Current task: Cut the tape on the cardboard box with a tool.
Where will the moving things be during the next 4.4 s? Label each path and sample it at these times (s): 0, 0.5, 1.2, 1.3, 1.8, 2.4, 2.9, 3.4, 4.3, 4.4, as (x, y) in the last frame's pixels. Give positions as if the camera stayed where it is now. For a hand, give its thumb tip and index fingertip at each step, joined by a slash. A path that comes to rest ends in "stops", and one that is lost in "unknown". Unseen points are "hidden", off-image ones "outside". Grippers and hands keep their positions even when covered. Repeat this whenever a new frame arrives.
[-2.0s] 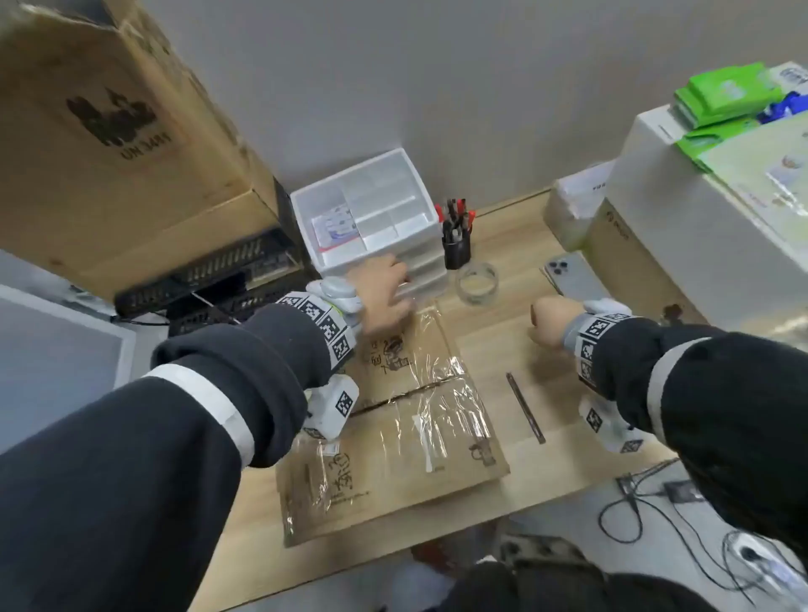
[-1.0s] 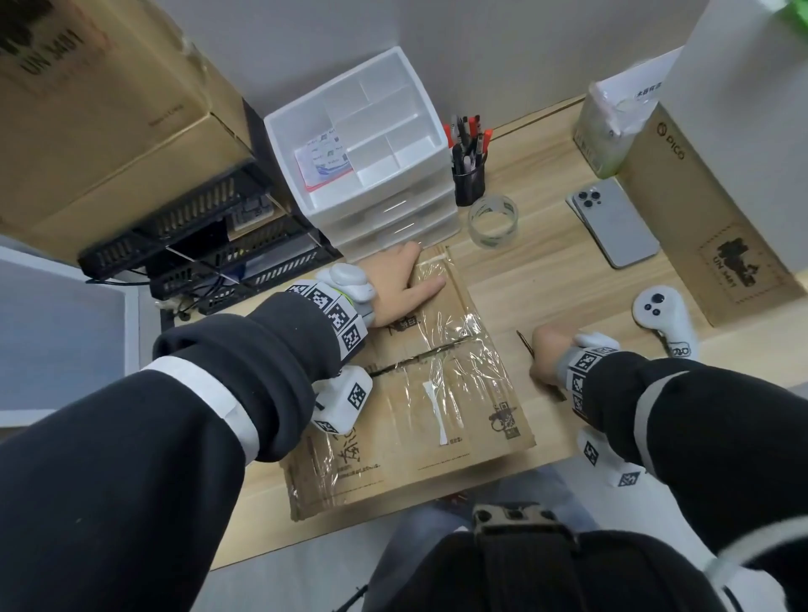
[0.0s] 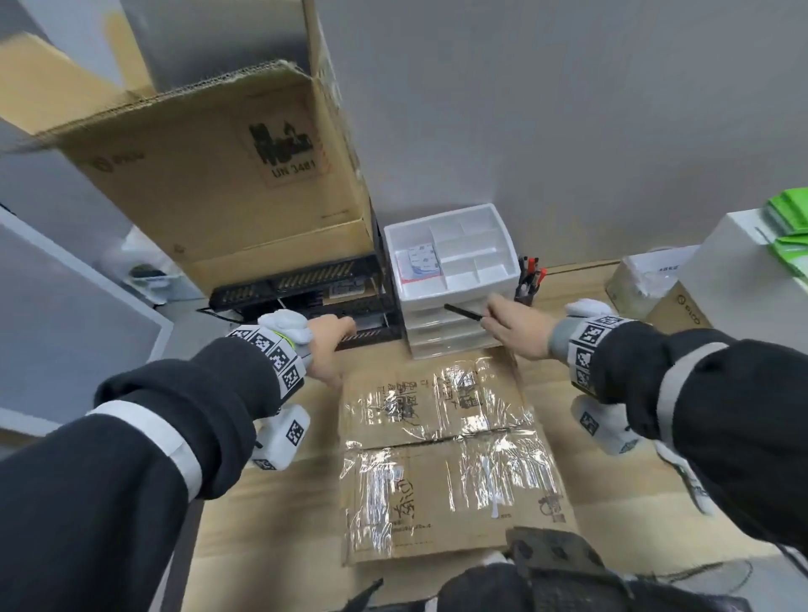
slim black utility knife: (477, 318) (393, 406) (397, 420) (397, 420) (396, 422) (387, 436) (391, 439) (420, 438) (459, 433) (468, 430)
left hand: (343, 388)/(349, 334) (337, 456)/(363, 372) (355, 480)/(365, 379) (355, 478)/(365, 380) (355, 477)/(366, 378) (353, 477)/(363, 384) (354, 476)/(364, 384) (410, 474)/(392, 375) (447, 490)/(442, 374) (447, 490)/(439, 379)
right hand: (480, 318)/(490, 325) (412, 406)/(410, 415) (422, 421)/(417, 441) (416, 421)/(417, 440) (413, 427)/(422, 439) (393, 432)/(395, 439) (392, 434)/(404, 442) (419, 429)/(428, 436) (465, 427)/(473, 426) (476, 422)/(480, 421)

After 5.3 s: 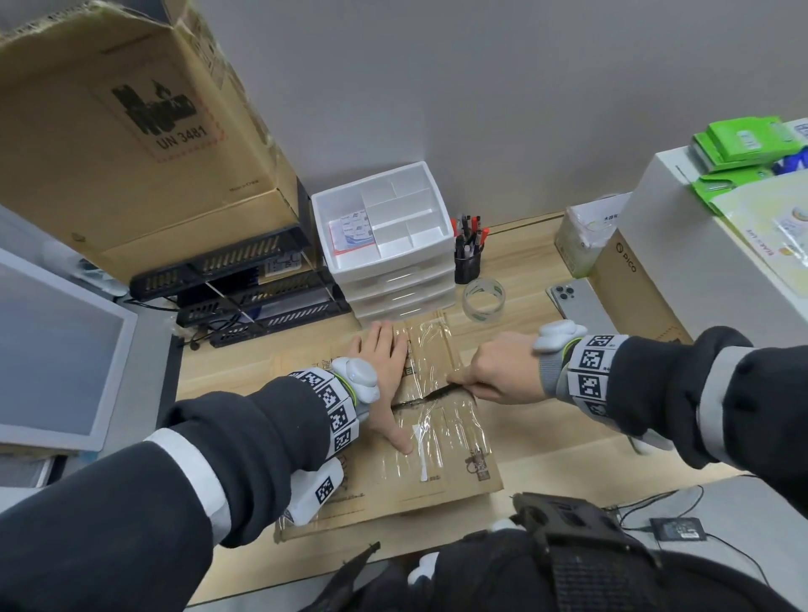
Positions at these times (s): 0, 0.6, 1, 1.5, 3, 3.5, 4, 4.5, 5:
slim black utility knife: (452, 389) (483, 377) (512, 363) (508, 373) (487, 378) (499, 399) (523, 395) (498, 380) (459, 305)
left hand: (413, 448)/(401, 331) (414, 450)/(398, 341) (421, 433)/(397, 354) (442, 401)/(427, 325) (434, 389)/(404, 322) (434, 388)/(406, 323) (424, 388)/(401, 326) (425, 385)/(379, 325) (413, 354)/(357, 319)
right hand: (460, 383)/(455, 379) (501, 370)/(503, 373) (528, 357)/(542, 363) (516, 377)/(507, 384) (495, 378)/(495, 394) (505, 400)/(508, 416) (506, 392)/(515, 399) (455, 391)/(482, 377) (449, 333)/(460, 319)

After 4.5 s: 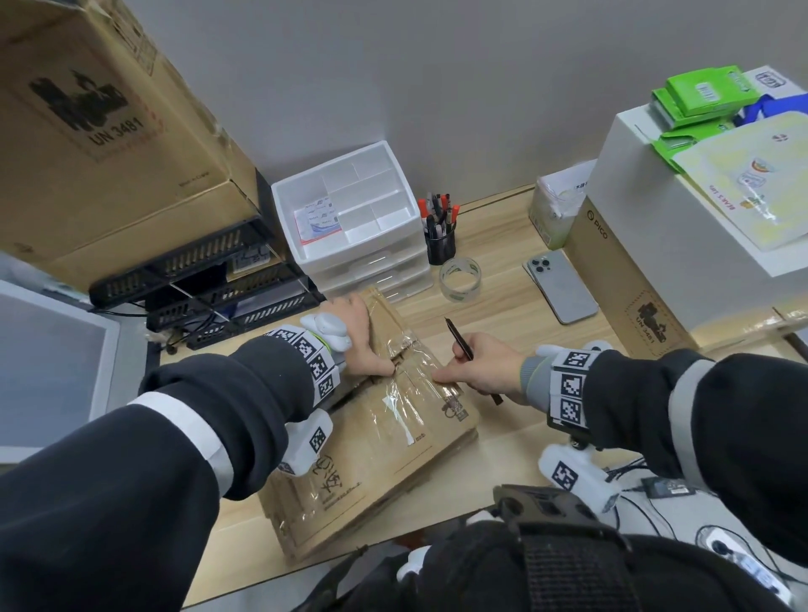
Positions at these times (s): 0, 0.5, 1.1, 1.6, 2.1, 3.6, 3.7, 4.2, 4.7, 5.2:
taped cardboard box: (366, 416) (362, 414) (382, 416) (401, 404) (405, 386) (369, 390) (370, 393) (379, 397) stops
slim black utility knife: (472, 360) (428, 286) (437, 273) (437, 284) (481, 280) (457, 297) (455, 299) (460, 329) (457, 331) (465, 341)
left hand: (399, 371)/(350, 314) (386, 340)/(327, 309) (388, 337)/(359, 325) (371, 329)/(335, 329) (337, 344)/(312, 342) (368, 358)/(349, 317) (393, 357)/(378, 307) (422, 354)/(403, 294) stops
right hand: (430, 375)/(456, 358) (422, 316)/(431, 301) (415, 306)/(435, 293) (400, 306)/(431, 295) (447, 287)/(478, 290) (436, 277)/(446, 306) (456, 292)/(463, 324) (463, 327)/(463, 341) (459, 327)/(461, 344) (470, 341)/(471, 353)

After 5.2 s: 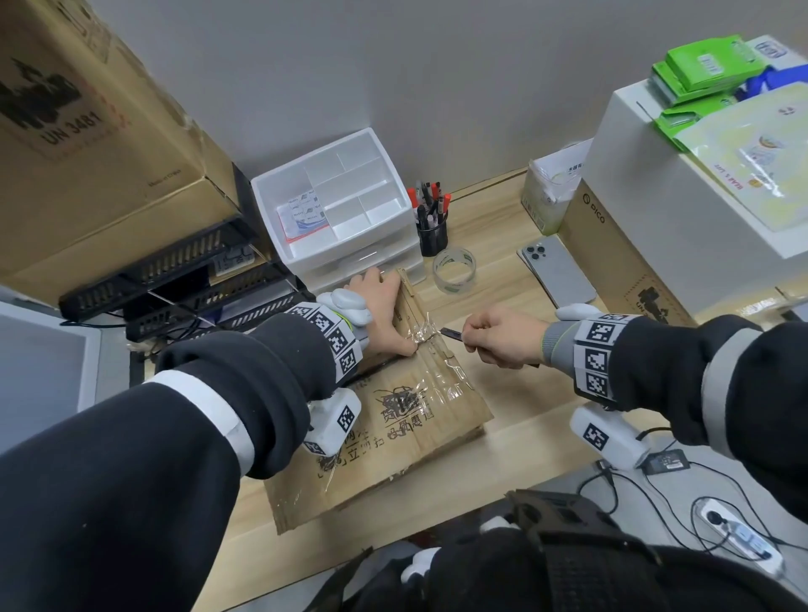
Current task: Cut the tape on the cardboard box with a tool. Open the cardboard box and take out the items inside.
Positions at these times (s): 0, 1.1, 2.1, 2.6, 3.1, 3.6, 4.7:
taped cardboard box: (376, 399) (379, 398) (374, 393) (374, 393) (374, 393) (374, 393) (361, 411)
slim black utility knife: (467, 338) (522, 364) (478, 312) (483, 325) (483, 343) (473, 362) (473, 362)
left hand: (417, 350)/(393, 295) (419, 351)/(394, 294) (414, 351)/(392, 293) (413, 354)/(393, 291) (414, 355)/(391, 295) (418, 353)/(392, 301) (370, 334)/(344, 320)
right hand: (471, 337)/(473, 350) (493, 356)/(498, 371) (493, 345)/(487, 341) (504, 349)/(508, 351) (503, 368)/(506, 365) (475, 341)/(474, 334) (407, 322)/(388, 298)

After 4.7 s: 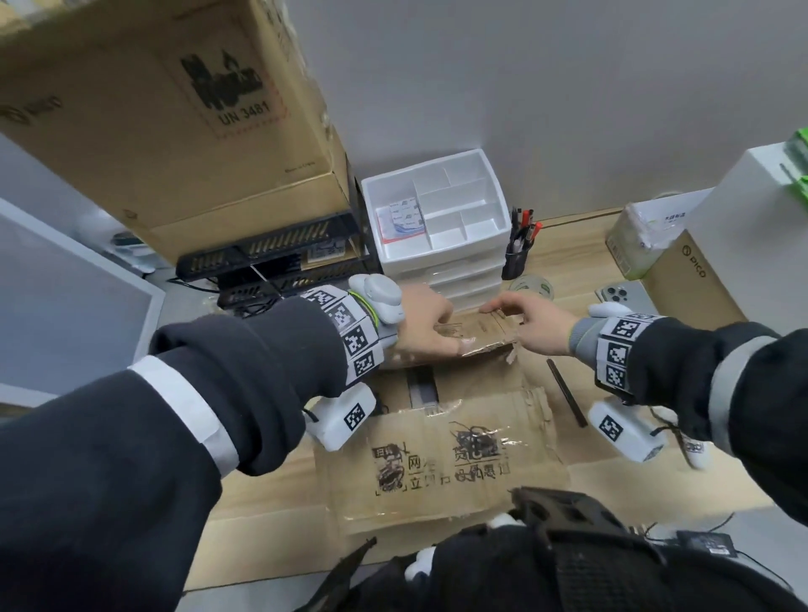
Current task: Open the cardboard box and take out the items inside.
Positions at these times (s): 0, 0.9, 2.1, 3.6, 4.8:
taped cardboard box: (436, 416) (429, 416) (426, 400) (434, 423) (436, 438)
left hand: (465, 345)/(437, 326) (498, 442)/(546, 372) (347, 351)/(331, 320) (343, 369)/(326, 353) (392, 429)/(374, 430)
right hand: (492, 340)/(478, 313) (502, 331)/(476, 315) (485, 288)/(491, 309) (463, 318)/(472, 322) (449, 388)/(467, 398)

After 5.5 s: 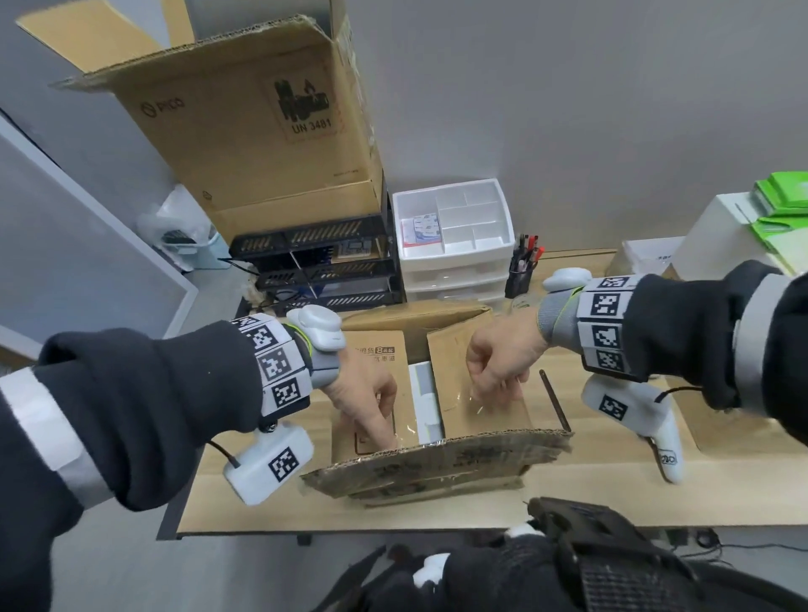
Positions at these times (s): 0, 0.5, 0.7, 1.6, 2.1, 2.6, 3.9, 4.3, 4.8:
taped cardboard box: (432, 404) (436, 423) (437, 426) (437, 421) (436, 402) (435, 414) (429, 401) stops
clear jar of colored binder clips: hidden hidden hidden hidden (379, 381) (379, 381) (372, 379) (371, 377) (384, 318)
left hand: (397, 447)/(382, 417) (419, 505)/(416, 450) (423, 522)/(428, 453) (424, 458)/(385, 439) (338, 396)/(303, 393) (349, 395)/(345, 385) (369, 394)/(361, 392) (370, 387)/(369, 377) (388, 333)/(382, 290)
right hand: (469, 396)/(483, 390) (444, 415)/(450, 415) (449, 427)/(454, 428) (434, 417)/(433, 413) (489, 341)/(519, 334) (502, 362)/(524, 375) (390, 407)/(384, 361) (384, 414)/(380, 360) (390, 356)/(396, 296)

